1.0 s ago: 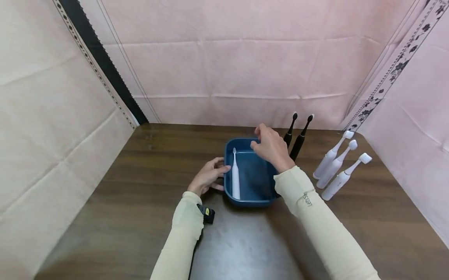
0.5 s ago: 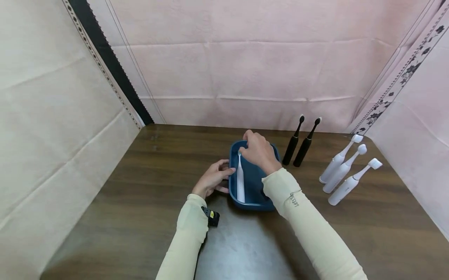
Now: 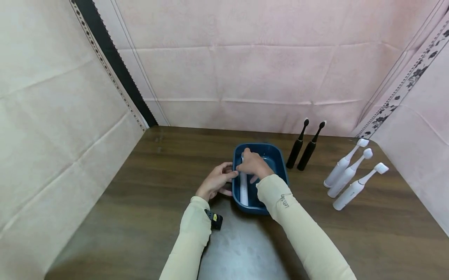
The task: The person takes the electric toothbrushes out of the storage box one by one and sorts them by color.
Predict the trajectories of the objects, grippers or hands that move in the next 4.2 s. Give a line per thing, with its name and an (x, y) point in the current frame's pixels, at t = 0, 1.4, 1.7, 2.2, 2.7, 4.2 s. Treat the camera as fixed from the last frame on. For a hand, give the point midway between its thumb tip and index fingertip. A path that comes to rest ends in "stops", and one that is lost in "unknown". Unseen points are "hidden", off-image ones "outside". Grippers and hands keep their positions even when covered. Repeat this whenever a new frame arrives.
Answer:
white electric toothbrush: (243, 183) (248, 177) (249, 175) (253, 165) (262, 155) (318, 171)
right hand: (239, 160) (242, 164) (244, 160) (249, 147) (262, 139) (318, 160)

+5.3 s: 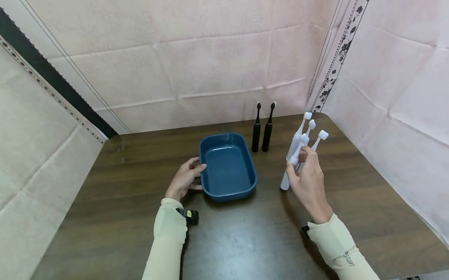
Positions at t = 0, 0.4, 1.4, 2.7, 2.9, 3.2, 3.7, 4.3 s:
white electric toothbrush: (293, 163) (295, 164) (308, 164) (316, 165) stops
right hand: (294, 156) (296, 158) (309, 158) (319, 158) stops

